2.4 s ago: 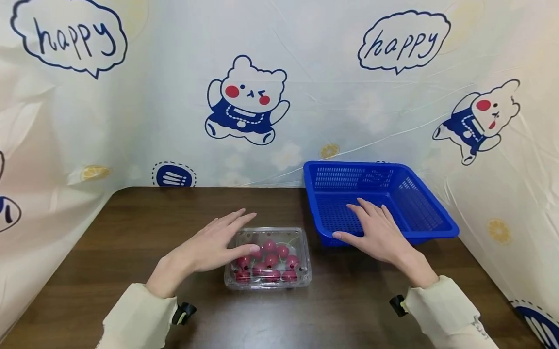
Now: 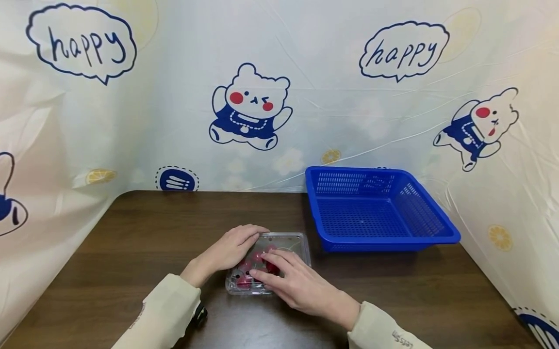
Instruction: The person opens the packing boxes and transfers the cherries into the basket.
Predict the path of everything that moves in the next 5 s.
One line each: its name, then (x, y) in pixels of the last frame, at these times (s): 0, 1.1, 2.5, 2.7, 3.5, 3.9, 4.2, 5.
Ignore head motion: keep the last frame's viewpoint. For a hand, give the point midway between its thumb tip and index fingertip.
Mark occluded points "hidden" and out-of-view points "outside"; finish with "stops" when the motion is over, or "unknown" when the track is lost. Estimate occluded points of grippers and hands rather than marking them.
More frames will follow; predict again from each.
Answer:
clear plastic clamshell box of cherries: (268, 263) (269, 262) (269, 256) (267, 254) (268, 253) (269, 253) (269, 253) (273, 253)
left hand: (255, 235) (253, 239) (254, 253) (253, 253) (252, 250) (249, 263) (250, 265) (256, 264)
right hand: (252, 282) (253, 278) (265, 263) (265, 261) (269, 258) (261, 271) (262, 270) (269, 267)

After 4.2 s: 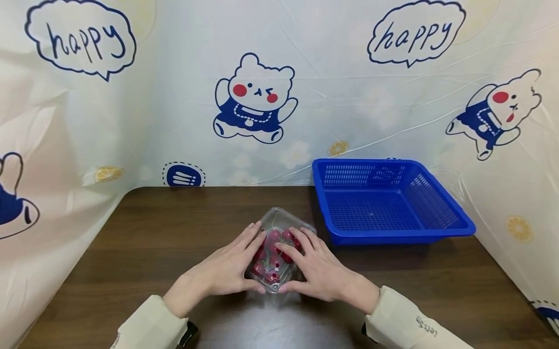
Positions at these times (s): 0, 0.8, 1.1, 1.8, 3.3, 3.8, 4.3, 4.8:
left hand: (257, 261) (263, 260) (266, 261) (269, 265) (279, 261) stops
right hand: (269, 266) (277, 263) (278, 265) (282, 266) (283, 262) (288, 259) (296, 256) (297, 256)

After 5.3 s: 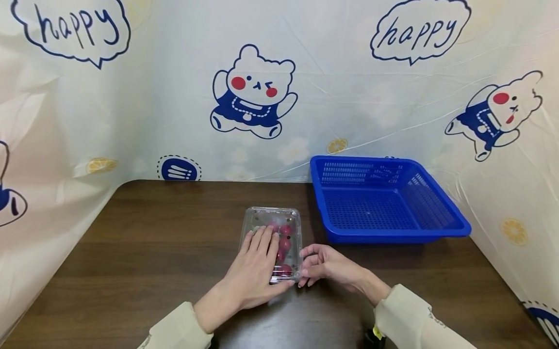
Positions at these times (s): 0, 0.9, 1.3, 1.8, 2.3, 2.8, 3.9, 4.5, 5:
left hand: (278, 258) (281, 257) (280, 258) (280, 258) (279, 258) (281, 258) (280, 254) (279, 249) (277, 246)

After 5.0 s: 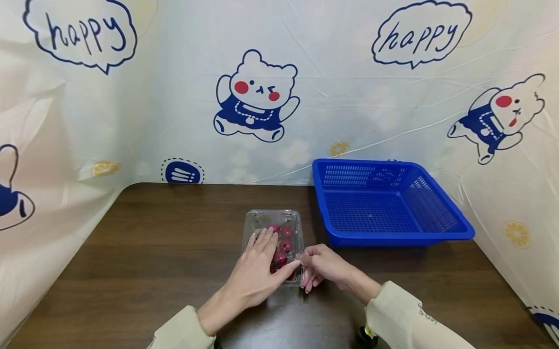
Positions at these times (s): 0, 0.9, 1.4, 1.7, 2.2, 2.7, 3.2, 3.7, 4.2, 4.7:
left hand: (279, 248) (274, 242) (273, 240) (270, 239) (266, 238) (266, 238) (263, 237) (273, 244) unknown

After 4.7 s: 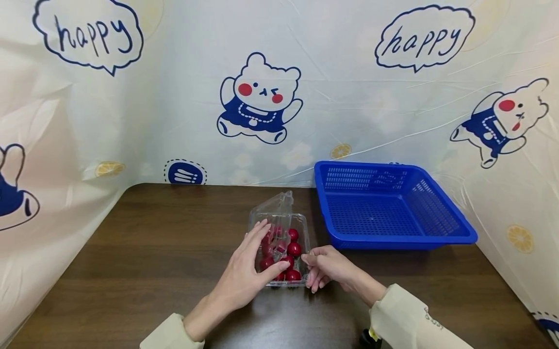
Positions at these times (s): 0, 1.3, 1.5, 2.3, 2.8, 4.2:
clear plastic clamshell box of cherries: (278, 245) (271, 245) (267, 245) (258, 245) (254, 245) (254, 248)
left hand: (271, 243) (221, 227) (212, 225) (190, 224) (189, 228) (193, 257)

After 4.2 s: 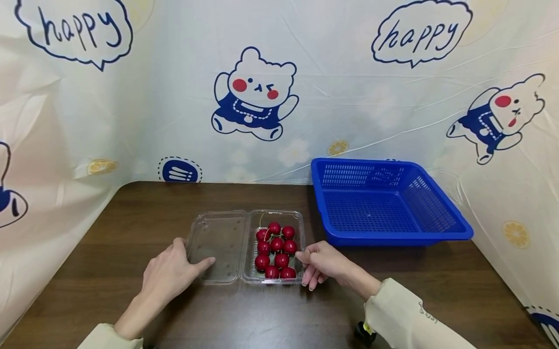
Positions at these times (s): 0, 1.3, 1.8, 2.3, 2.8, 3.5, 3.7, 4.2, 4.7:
left hand: (188, 257) (204, 238) (225, 234) (238, 234) (237, 236) (238, 239) stops
right hand: (292, 263) (291, 264) (291, 264) (291, 264) (290, 261) (292, 261) (295, 259) (295, 255) (288, 241)

